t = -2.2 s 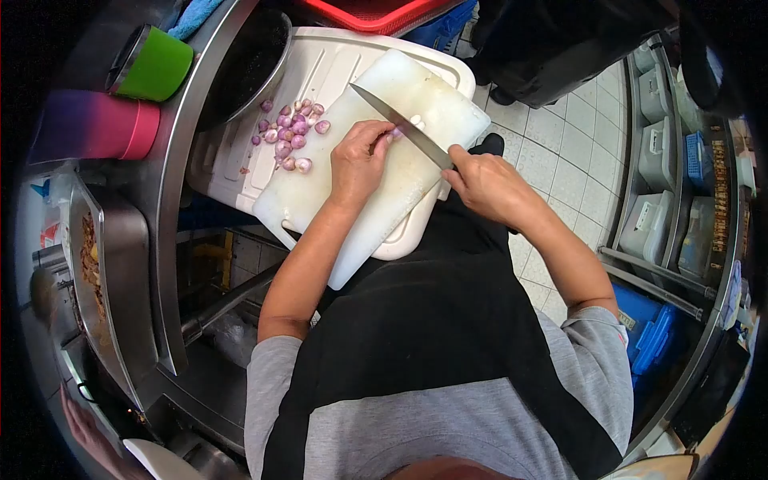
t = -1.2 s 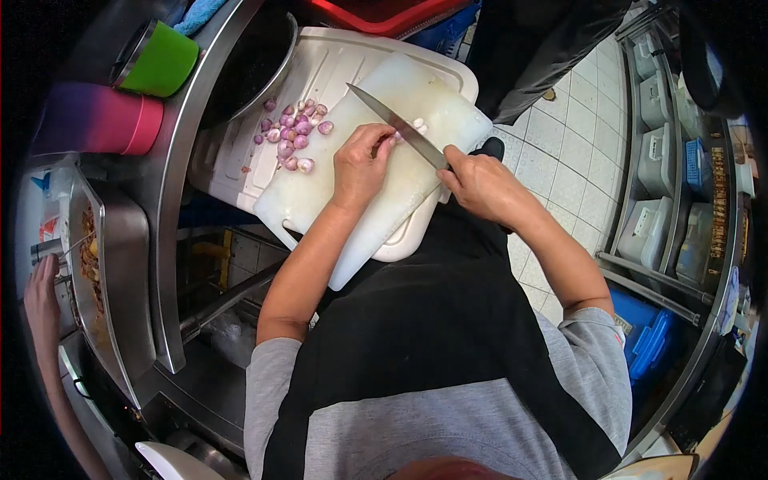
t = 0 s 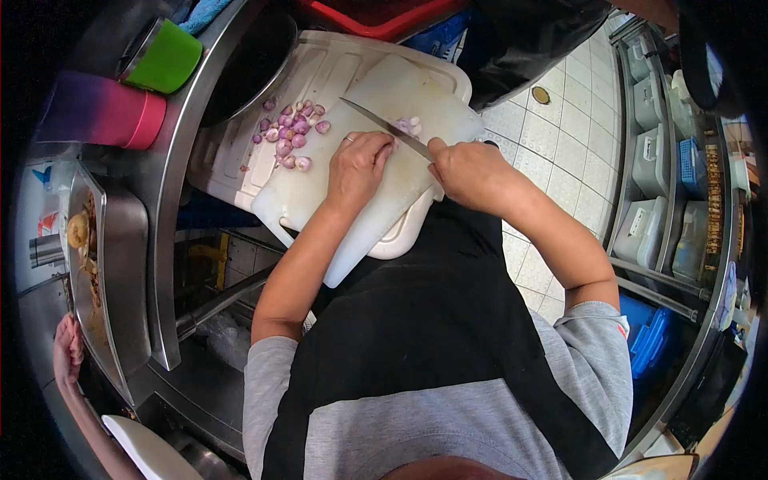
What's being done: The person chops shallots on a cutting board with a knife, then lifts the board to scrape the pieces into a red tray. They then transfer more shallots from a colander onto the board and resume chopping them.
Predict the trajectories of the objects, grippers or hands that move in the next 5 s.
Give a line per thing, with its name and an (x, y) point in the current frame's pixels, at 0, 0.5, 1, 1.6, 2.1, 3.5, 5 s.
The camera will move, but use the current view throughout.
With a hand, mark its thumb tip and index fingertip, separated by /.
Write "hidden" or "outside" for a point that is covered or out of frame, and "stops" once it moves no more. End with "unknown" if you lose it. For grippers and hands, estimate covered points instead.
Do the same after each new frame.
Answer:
peeled shallot: (323, 126) (323, 126) (323, 126) (323, 126) (323, 126) (323, 126) (393, 149)

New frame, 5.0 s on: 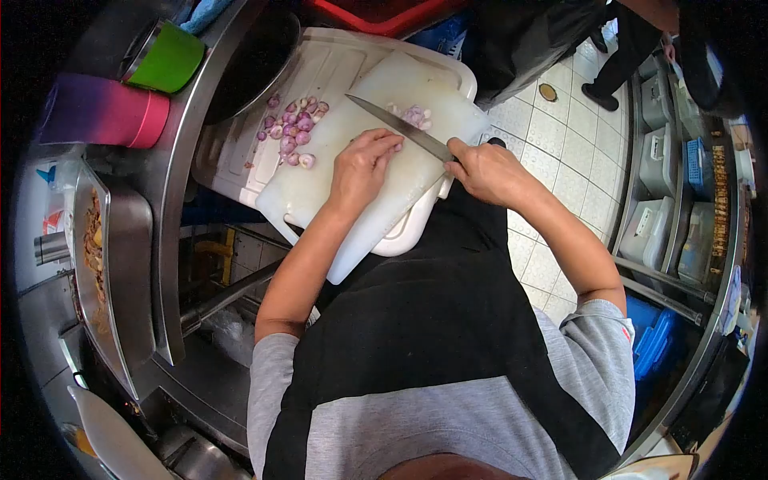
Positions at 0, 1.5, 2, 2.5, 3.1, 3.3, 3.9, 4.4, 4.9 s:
kitchen knife: (409, 131) (397, 130) (396, 130) (394, 129) (395, 130) (405, 138) (394, 130) (395, 138) (387, 136)
right hand: (451, 165)/(462, 157) (434, 168)/(445, 161) (430, 168)/(444, 160) (426, 167)/(440, 159) (430, 168)/(443, 161) (442, 182)/(457, 175) (428, 163)/(439, 152) (434, 175)/(443, 165) (422, 175)/(435, 166)

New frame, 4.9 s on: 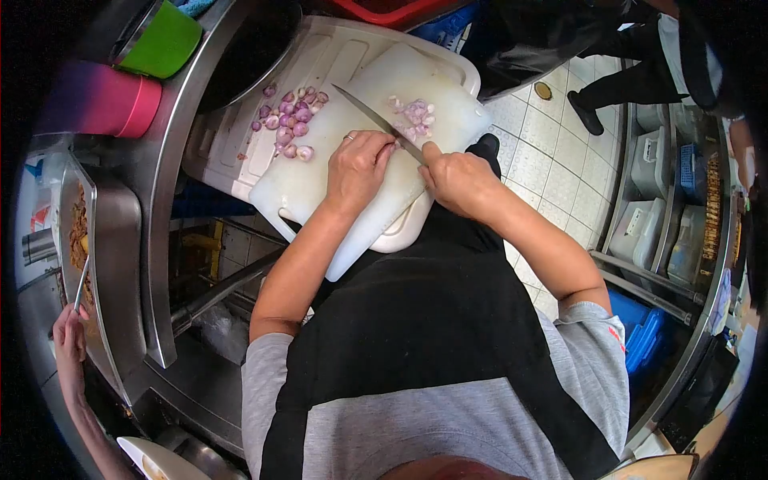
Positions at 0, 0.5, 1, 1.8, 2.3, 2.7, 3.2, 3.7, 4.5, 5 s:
kitchen knife: (390, 130) (390, 130) (397, 117) (396, 125) (390, 120) (387, 121) (391, 125) (391, 125) (404, 165) (421, 94)
peeled shallot: hidden hidden (322, 97) (322, 97) (322, 97) (322, 97) (322, 97) (322, 97) (317, 100) (352, 100)
pile of chopped shallots: (415, 116) (415, 116) (415, 116) (415, 116) (415, 116) (415, 116) (415, 116) (415, 116) (415, 116) (427, 82)
left hand: (390, 148)/(389, 143) (390, 149)/(388, 144) (387, 144)/(383, 140) (384, 137)/(385, 127) (382, 140)/(385, 133) (382, 138)/(385, 132) (382, 138)/(382, 134) (383, 138)/(381, 135) (317, 99)/(318, 93) (362, 105)/(361, 98)
right hand: (426, 171)/(438, 162) (424, 167)/(438, 157) (432, 153)/(441, 144) (431, 163)/(443, 153) (426, 157)/(437, 147) (424, 156)/(436, 146) (425, 160)/(436, 149) (425, 161)/(439, 150) (451, 196)/(461, 184) (455, 123)/(464, 119)

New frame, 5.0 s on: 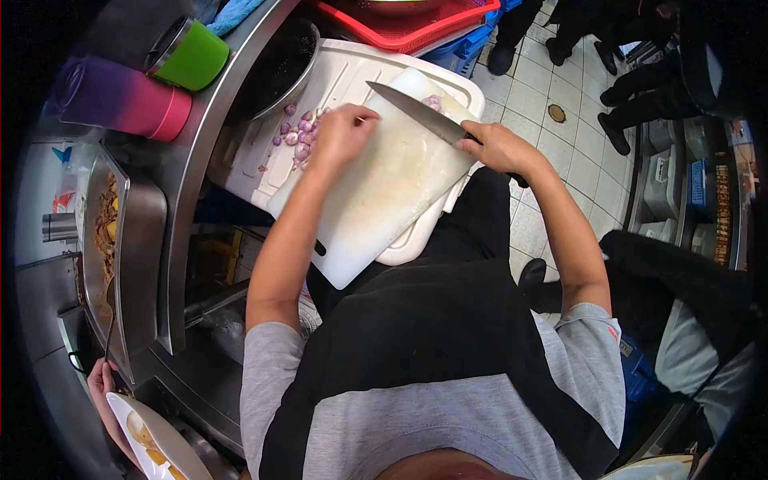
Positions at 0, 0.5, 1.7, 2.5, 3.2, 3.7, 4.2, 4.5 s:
kitchen knife: (427, 116) (412, 137) (397, 130) (403, 132) (404, 137) (408, 143) (405, 135) (410, 141)
peeled shallot: (364, 121) (399, 145) (400, 141) (404, 145) (402, 150) (401, 149) hidden hidden
left hand: (373, 125)/(373, 120) (395, 148)/(394, 139) (399, 146)/(397, 142) (403, 148)/(403, 141) (400, 154)/(400, 148) (400, 153)/(399, 150) (336, 119)/(340, 112) (323, 118)/(326, 118)
right hand: (458, 144)/(468, 140) (447, 173)/(459, 166) (434, 164)/(445, 156) (434, 168)/(448, 161) (434, 174)/(449, 166) (437, 179)/(451, 172) (441, 171)/(454, 165) (450, 173)/(459, 168)

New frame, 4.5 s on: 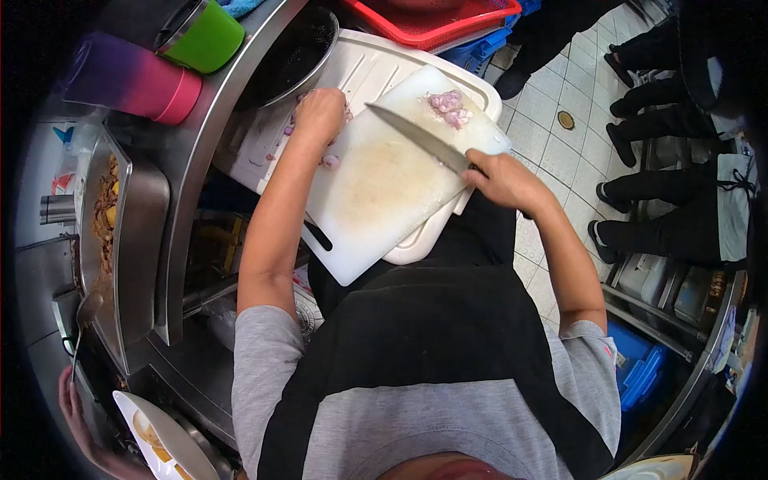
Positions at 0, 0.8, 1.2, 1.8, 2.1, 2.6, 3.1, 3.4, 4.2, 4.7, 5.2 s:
kitchen knife: (426, 140) (421, 135) (418, 135) (411, 133) (408, 131) (414, 139) (406, 133) (406, 132) (412, 139) (404, 132) (412, 148)
peeled shallot: (342, 113) (415, 144) (413, 145) (413, 144) (414, 144) (412, 147) (412, 147) (411, 149) (410, 149) (410, 148) hidden
left hand: (337, 110)/(340, 109) (413, 148)/(415, 139) (412, 149)/(414, 140) (410, 150)/(411, 143) (411, 150)/(410, 144) (410, 151)/(408, 145) (409, 152)/(408, 147) (408, 154)/(408, 148) (408, 154)/(408, 150) (406, 155)/(406, 150) (350, 113)/(350, 106)
right hand: (465, 176)/(473, 171) (456, 175)/(467, 168) (458, 174)/(462, 169) (452, 173)/(457, 168) (449, 172)/(454, 169) (447, 175)/(456, 171) (436, 172)/(449, 165) (438, 173)/(449, 167) (436, 177)/(451, 170) (432, 172)/(445, 167) (450, 184)/(461, 177)

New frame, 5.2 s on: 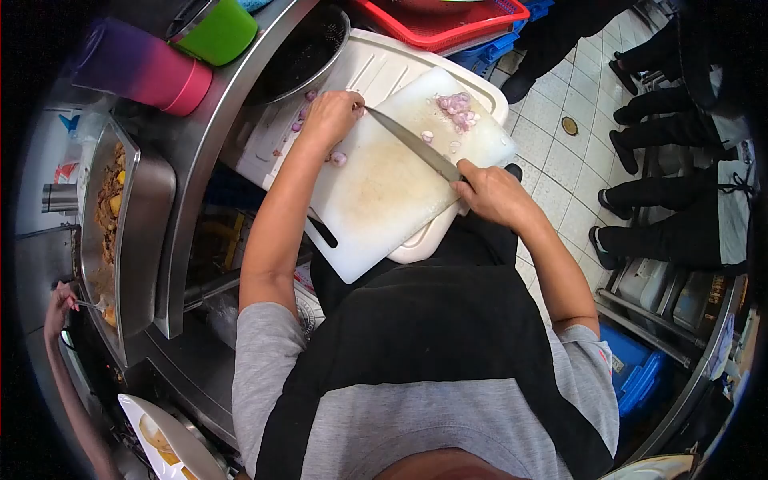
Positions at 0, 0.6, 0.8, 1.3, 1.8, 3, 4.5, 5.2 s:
kitchen knife: (420, 148) (439, 121) (427, 134) (421, 133) (423, 143) (420, 138) (446, 131) (430, 139)
peeled shallot: (358, 108) (425, 149) (425, 148) (426, 146) (424, 149) (424, 150) hidden hidden
left hand: (359, 111)/(359, 105) (424, 147)/(426, 140) (419, 148)/(421, 140) (423, 155)/(423, 149) (420, 160)/(422, 156) (419, 162)/(424, 153) (353, 108)/(353, 104) (413, 149)/(415, 140)
right hand: (457, 185)/(468, 178) (469, 165)/(481, 158) (459, 174)/(471, 166) (463, 172)/(466, 169) (461, 182)/(464, 178) (456, 176)/(461, 172) (474, 168)/(482, 163) (460, 180)/(472, 173)

